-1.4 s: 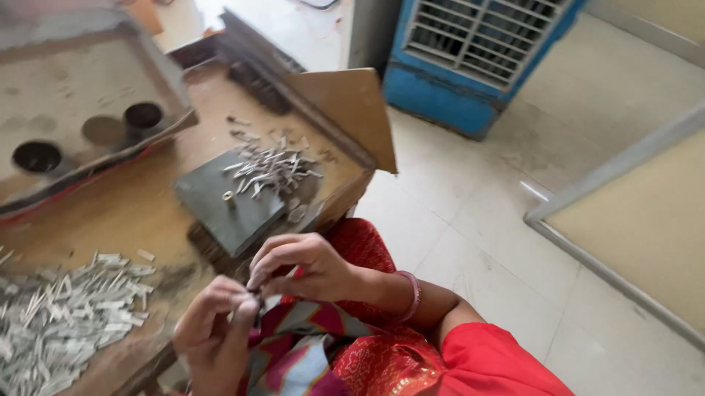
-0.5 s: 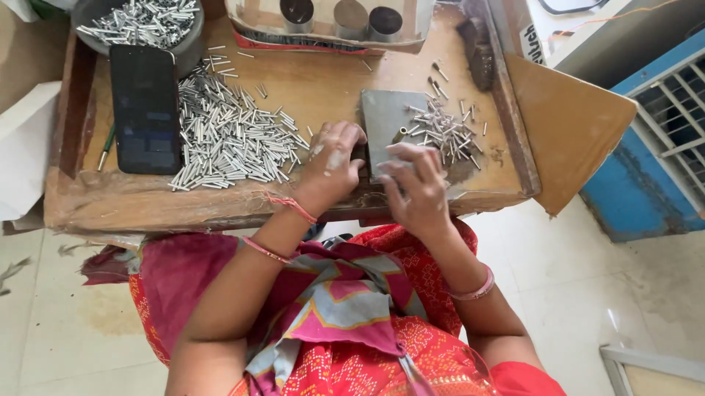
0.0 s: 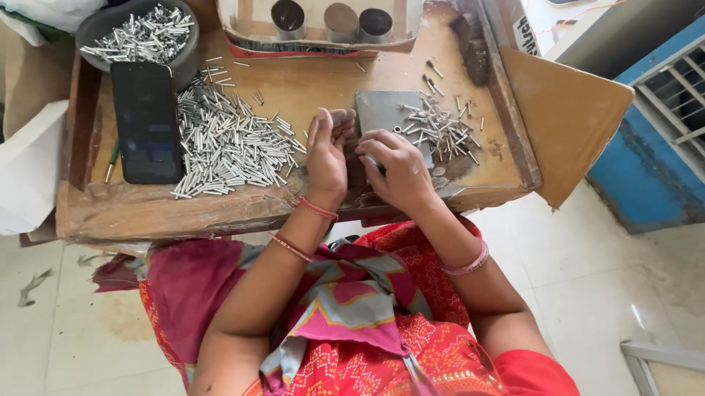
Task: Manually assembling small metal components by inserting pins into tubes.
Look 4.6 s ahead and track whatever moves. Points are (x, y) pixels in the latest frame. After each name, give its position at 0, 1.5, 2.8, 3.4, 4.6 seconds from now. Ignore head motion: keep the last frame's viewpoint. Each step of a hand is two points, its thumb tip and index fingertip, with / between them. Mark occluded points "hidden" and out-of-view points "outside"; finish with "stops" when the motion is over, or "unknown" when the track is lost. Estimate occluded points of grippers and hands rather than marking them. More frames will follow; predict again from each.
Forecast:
left hand: (322, 114)/(342, 114) (376, 199)/(372, 200) (385, 200)/(389, 189) (379, 221)/(392, 207) (389, 215)/(380, 212)
right hand: (365, 159)/(361, 148) (380, 209)/(387, 192) (407, 192)/(400, 196) (400, 218)/(400, 208) (400, 213)/(402, 198)

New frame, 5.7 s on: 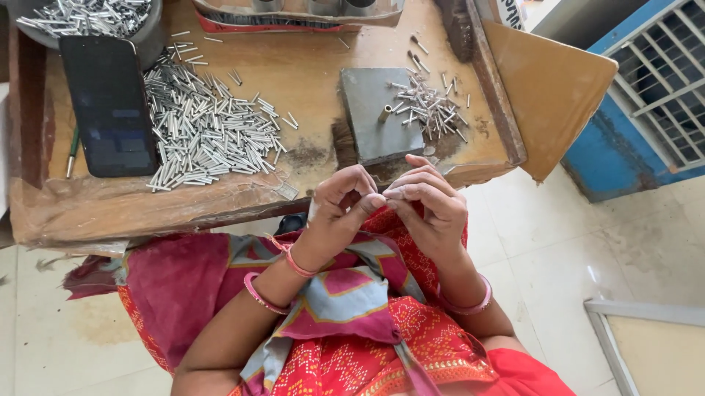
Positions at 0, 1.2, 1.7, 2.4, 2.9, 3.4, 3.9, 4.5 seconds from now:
left hand: (382, 199)/(368, 202) (346, 123)/(344, 115) (303, 76)/(328, 81) (329, 134)/(326, 124) (376, 175)/(380, 145) (375, 176)/(371, 181) (325, 143)/(320, 137) (339, 159)/(336, 150)
right hand: (388, 198)/(393, 194) (398, 105)/(408, 85) (358, 121)/(355, 114) (340, 130)/(342, 117) (383, 157)/(380, 157) (382, 183)/(390, 168) (357, 156)/(354, 150) (349, 160)/(349, 150)

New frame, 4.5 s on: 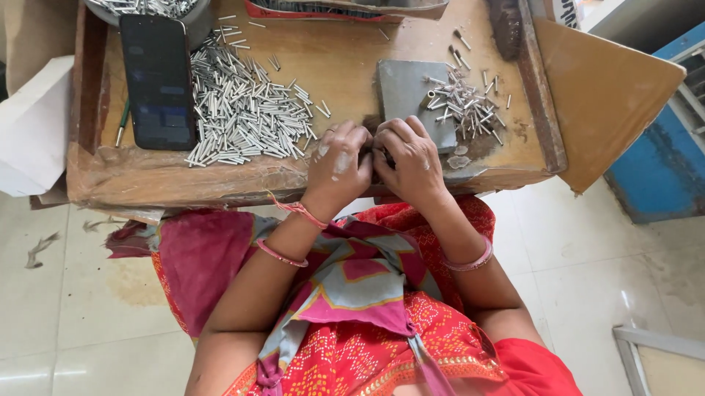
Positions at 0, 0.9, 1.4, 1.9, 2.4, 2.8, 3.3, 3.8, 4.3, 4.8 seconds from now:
left hand: (368, 152)/(365, 144) (396, 178)/(391, 177) (382, 171)/(378, 168) (306, 135)/(314, 120) (311, 135)/(314, 129) (377, 169)/(387, 160) (397, 185)/(408, 171) (397, 184)/(409, 177) (405, 186)/(397, 180) (403, 185)/(396, 181)
right hand: (377, 154)/(378, 144) (393, 196)/(395, 182) (410, 178)/(409, 171) (412, 165)/(412, 160) (408, 164)/(410, 161) (403, 170)/(399, 169) (419, 177)/(414, 177) (421, 188)/(417, 177) (425, 182)/(426, 175) (423, 181)/(424, 176)

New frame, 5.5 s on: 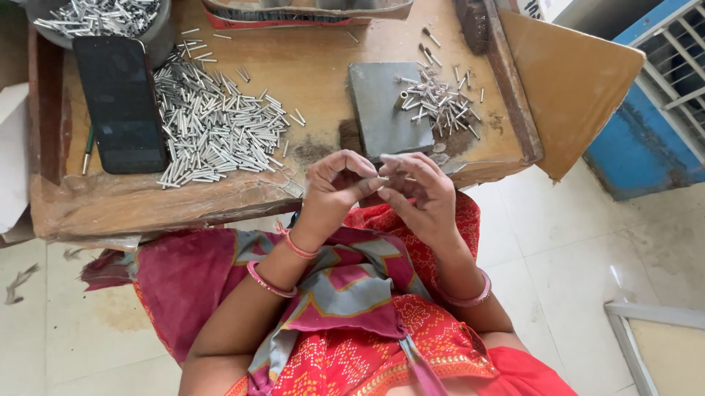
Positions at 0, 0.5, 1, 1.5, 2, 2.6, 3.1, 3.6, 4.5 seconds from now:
small silver metal tube: (382, 179) (386, 184) (381, 184) (389, 191) (386, 193) (390, 193) (388, 197) stops
left hand: (378, 183)/(370, 179) (377, 178)/(373, 186) (376, 184)/(367, 185) (384, 185)/(372, 194) (382, 193)/(371, 194) (385, 193)/(372, 205) (386, 195)/(371, 206) stops
right hand: (382, 186)/(386, 163) (392, 187)/(397, 174) (387, 182)/(393, 181) (391, 189)/(399, 189) (387, 194)/(395, 191) (391, 199)/(397, 196) (386, 203)/(393, 202) (391, 200)/(397, 197) (396, 203)/(400, 200)

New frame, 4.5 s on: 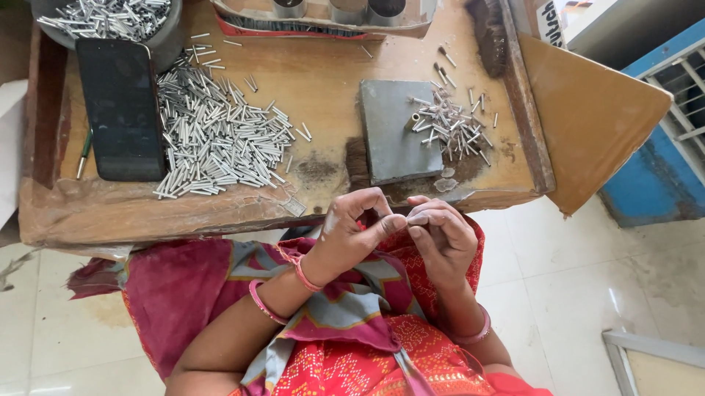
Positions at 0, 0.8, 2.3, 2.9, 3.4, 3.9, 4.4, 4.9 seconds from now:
small silver metal tube: (405, 220) (405, 220) (396, 223) (399, 226) (401, 229) (400, 234) (399, 234) (405, 227)
left hand: (403, 220)/(387, 223) (403, 221)/(386, 228) (405, 225)/(390, 228) (408, 229)/(391, 229) (409, 234)/(391, 232) (410, 238)/(392, 234) (410, 240)/(392, 234) (400, 230)/(395, 225)

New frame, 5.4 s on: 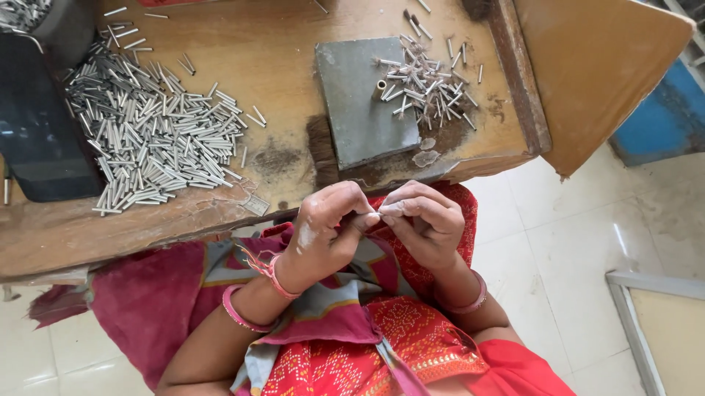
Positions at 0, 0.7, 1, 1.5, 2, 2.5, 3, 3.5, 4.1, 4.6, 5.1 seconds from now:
small silver metal tube: (380, 215) (390, 148) (401, 118) hidden hidden hidden hidden hidden hidden hidden hidden
small tuft of brown bristles: hidden hidden hidden hidden hidden hidden hidden hidden (360, 206) (325, 205) (304, 185)
left hand: (373, 217)/(361, 215) (336, 149)/(337, 138) (329, 132)/(328, 119) (281, 83)/(307, 78) (312, 113)/(306, 109) (320, 137)/(314, 126) (304, 147)/(286, 131) (292, 205)/(302, 181) (344, 207)/(343, 204) (315, 204)/(313, 202) (291, 180)/(284, 183)
right hand: (386, 214)/(391, 212) (402, 148)/(406, 147) (401, 123)/(405, 121) (335, 161)/(328, 147) (334, 134)/(330, 119) (329, 133)/(328, 123) (350, 183)/(346, 178) (354, 182)/(354, 176) (363, 221)/(357, 198) (335, 201)/(336, 199) (323, 180)/(315, 156)

